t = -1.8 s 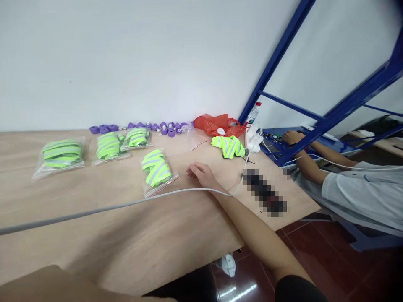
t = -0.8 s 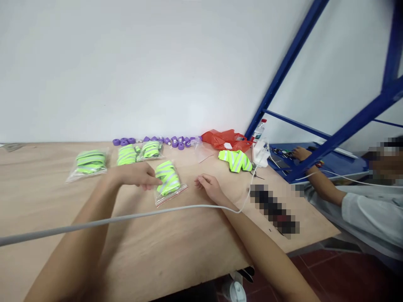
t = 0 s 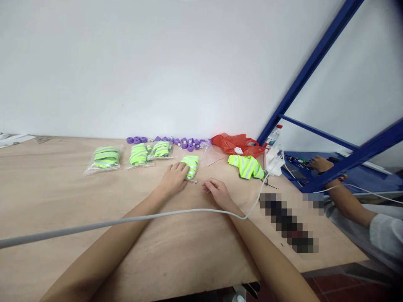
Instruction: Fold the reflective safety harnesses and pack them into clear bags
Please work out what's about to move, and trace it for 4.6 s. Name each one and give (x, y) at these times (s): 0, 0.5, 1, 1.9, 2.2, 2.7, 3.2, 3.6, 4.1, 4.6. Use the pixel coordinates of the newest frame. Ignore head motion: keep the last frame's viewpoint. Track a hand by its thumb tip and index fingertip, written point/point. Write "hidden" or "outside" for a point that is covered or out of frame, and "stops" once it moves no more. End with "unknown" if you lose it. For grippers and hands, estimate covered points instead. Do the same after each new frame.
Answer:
clear bag with folded reflective harness: (190, 167) (189, 166) (183, 154) stops
neon reflective harness with black buckles: (246, 167) (246, 167) (248, 166) (212, 191) (203, 192) (201, 189) (203, 187) (200, 185) (203, 188) (201, 191)
left hand: (187, 179)/(189, 169) (187, 180)/(198, 171) (184, 168)/(191, 157) (213, 178)/(215, 173) (201, 186)/(208, 174) (199, 188)/(202, 168) (197, 185)/(197, 178) (196, 185)/(204, 178) (201, 192)/(208, 177) (198, 194)/(203, 178)
right hand: (204, 181)/(203, 187) (205, 181)/(204, 188) (230, 175)/(236, 168) (187, 208)/(193, 217) (214, 178)/(211, 183) (211, 186)/(207, 174) (215, 178)/(211, 175) (203, 186)/(203, 173) (206, 188)/(204, 173) (204, 190)/(202, 175)

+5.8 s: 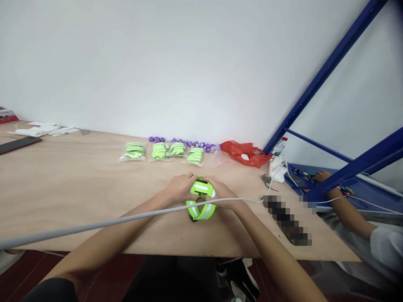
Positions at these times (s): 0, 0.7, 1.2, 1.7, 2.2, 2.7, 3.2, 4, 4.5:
neon reflective harness with black buckles: (201, 197) (198, 197) (198, 185) (205, 182) (197, 183) (188, 178) (187, 174) (186, 170) (191, 171)
left hand: (196, 196)/(198, 183) (195, 198)/(197, 182) (189, 186)/(191, 162) (191, 181)/(192, 165) (191, 173)/(190, 173) (161, 167)/(158, 155) (150, 160)/(149, 147) (132, 154)/(134, 149) unknown
right hand: (207, 195)/(199, 181) (206, 190)/(201, 185) (214, 179)/(207, 170) (206, 179)/(208, 171) (199, 182)/(202, 173) (209, 176)/(215, 170) (214, 181)/(219, 178) (231, 167)/(228, 170) (246, 168)/(238, 166)

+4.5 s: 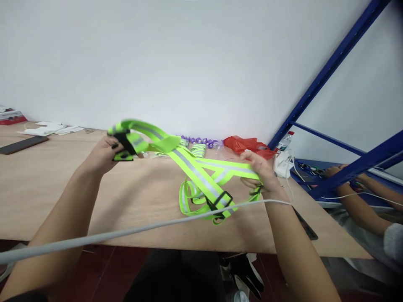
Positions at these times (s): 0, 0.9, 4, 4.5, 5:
neon reflective harness with black buckles: (192, 166) (191, 154) (193, 194) (194, 182) (191, 196)
right hand: (248, 161)/(240, 160) (246, 145)/(239, 162) (240, 155)/(224, 158) (218, 185)/(213, 181) (227, 187)/(221, 176)

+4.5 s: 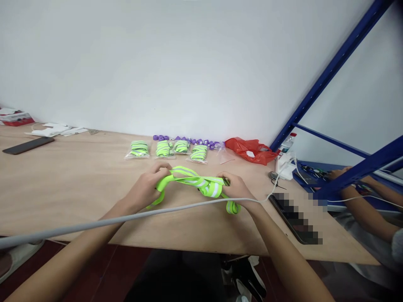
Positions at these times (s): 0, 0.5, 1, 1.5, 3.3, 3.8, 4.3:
neon reflective harness with black buckles: (196, 184) (192, 197) (190, 187) (184, 178) (174, 168) (178, 192) (183, 180)
left hand: (161, 183)/(171, 180) (158, 204)/(167, 207) (152, 187)/(166, 175) (133, 177)/(143, 167) (123, 151)/(122, 164) unknown
right hand: (220, 186)/(214, 183) (228, 189)/(222, 178) (220, 188)/(225, 192) (244, 176)/(242, 164) (262, 172)/(258, 172) (257, 178)/(255, 183) (261, 172)/(260, 178)

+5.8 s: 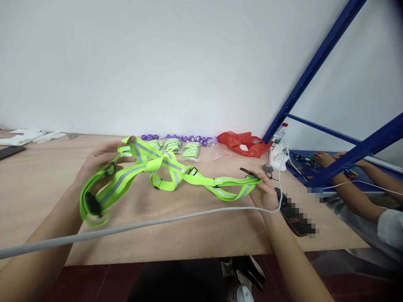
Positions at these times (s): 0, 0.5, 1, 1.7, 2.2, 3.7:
neon reflective harness with black buckles: (170, 169) (176, 190) (171, 191) (171, 196) (173, 177) (176, 173)
left hand: (123, 155)/(124, 144) (137, 187)/(146, 175) (136, 169)/(137, 166) (156, 187)/(159, 180) (156, 166)/(154, 168) (155, 173)/(156, 162)
right hand: (254, 179)/(257, 176) (246, 186)/(252, 187) (249, 180)/(249, 191) (205, 190)/(198, 187) (213, 174)/(216, 180) (208, 179)/(207, 169)

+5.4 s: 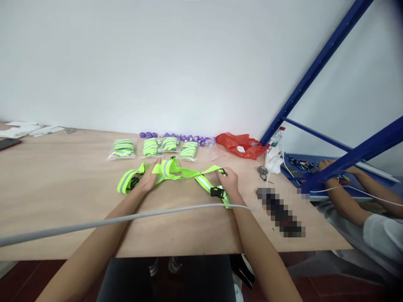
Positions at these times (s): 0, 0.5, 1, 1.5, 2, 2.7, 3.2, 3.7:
neon reflective harness with black buckles: (176, 173) (182, 177) (181, 176) (182, 178) (187, 185) (180, 178) (176, 174) (175, 171)
left hand: (160, 164)/(164, 161) (166, 175)/(171, 170) (167, 175)/(172, 172) (169, 176)/(173, 173) (176, 204)/(181, 185) (164, 171)/(164, 175) (156, 167)/(157, 168) (152, 164)/(152, 161)
right hand: (217, 169)/(217, 171) (221, 177)/(217, 168) (214, 178)/(210, 169) (213, 176)/(211, 166) (212, 172)/(209, 165) (207, 180)/(204, 178) (229, 164)/(228, 162) (231, 165)/(230, 164)

